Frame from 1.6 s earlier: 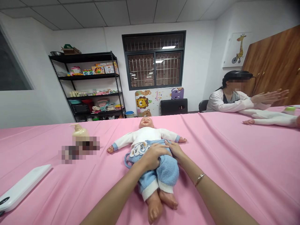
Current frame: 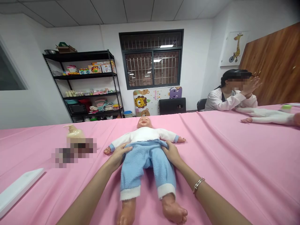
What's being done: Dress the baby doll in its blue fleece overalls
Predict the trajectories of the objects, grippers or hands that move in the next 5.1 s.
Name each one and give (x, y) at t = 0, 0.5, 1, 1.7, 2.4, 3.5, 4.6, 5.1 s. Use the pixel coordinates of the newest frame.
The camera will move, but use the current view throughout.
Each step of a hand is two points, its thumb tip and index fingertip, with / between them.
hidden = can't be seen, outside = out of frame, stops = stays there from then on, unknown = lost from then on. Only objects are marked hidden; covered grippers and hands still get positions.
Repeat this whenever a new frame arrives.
baby doll: (146, 149) (145, 147) (147, 148) (148, 150) (149, 152) (153, 157) (146, 153) (149, 153)
blue fleece overalls: (147, 160) (146, 158) (151, 166) (150, 168) (153, 169) (159, 176) (149, 175) (155, 171)
right hand: (162, 146)/(163, 146) (159, 144)/(157, 143) (166, 140)/(164, 138) (162, 142)/(161, 144) (166, 141)/(164, 137) (114, 140)/(115, 134) (133, 133)/(137, 130) (160, 137)/(161, 142)

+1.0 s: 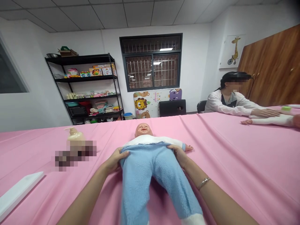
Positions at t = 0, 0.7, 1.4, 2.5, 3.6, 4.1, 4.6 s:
baby doll: (148, 150) (149, 152) (150, 154) (154, 159) (147, 155) (150, 156) (151, 155)
blue fleece overalls: (152, 169) (151, 170) (155, 172) (160, 179) (150, 178) (156, 174) (155, 173)
left hand: (131, 151)/(134, 150) (135, 149)/(137, 146) (127, 148)/(123, 146) unknown
right hand: (167, 142)/(165, 140) (163, 144)/(162, 146) (167, 144)/(165, 140) (115, 143)/(116, 136) (134, 135)/(138, 132) (161, 139)/(162, 144) (168, 147)/(167, 147)

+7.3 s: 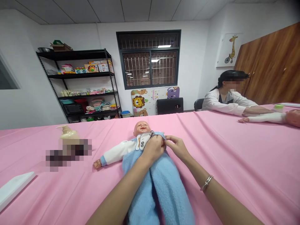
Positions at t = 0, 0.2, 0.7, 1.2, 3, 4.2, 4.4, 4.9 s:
left hand: (162, 144)/(164, 141) (163, 146)/(165, 141) (169, 151)/(173, 144) (165, 147)/(168, 136) (169, 153)/(163, 139) (135, 151)/(137, 147) (135, 150)/(136, 154) (131, 148)/(129, 155)
right hand: (165, 143)/(162, 141) (167, 139)/(166, 141) (169, 132)/(170, 135) (168, 139)/(165, 140) unknown

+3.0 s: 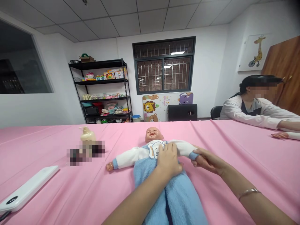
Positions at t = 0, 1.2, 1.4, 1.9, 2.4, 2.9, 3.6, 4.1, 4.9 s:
baby doll: (157, 160) (161, 161) (161, 162) stops
left hand: (183, 164)/(177, 147) (147, 157)/(148, 153) (147, 156)/(147, 160) (143, 154)/(141, 160) (146, 160)/(142, 165) (146, 161)/(142, 167) (148, 161)/(144, 167) stops

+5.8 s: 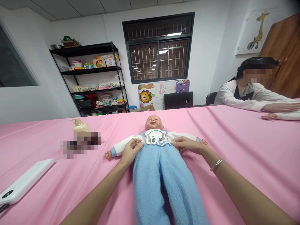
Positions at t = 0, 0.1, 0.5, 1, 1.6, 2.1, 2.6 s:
baby doll: (157, 149) (157, 150) (157, 149) (157, 149) (158, 150) (156, 145) (153, 145)
blue fleece overalls: (162, 171) (161, 171) (162, 171) (162, 171) (162, 172) (160, 168) (156, 167)
left hand: (144, 144)/(142, 142) (144, 144)/(141, 141) (145, 145)/(141, 141) (145, 145)/(142, 143) (145, 145)/(143, 143) (143, 143)/(141, 149) (140, 140)/(140, 142)
right hand: (171, 143)/(177, 148) (172, 144)/(177, 148) (175, 148)/(174, 147) (174, 150)/(178, 151) (173, 150)/(181, 152) (167, 142)/(171, 150) (168, 138)/(174, 145)

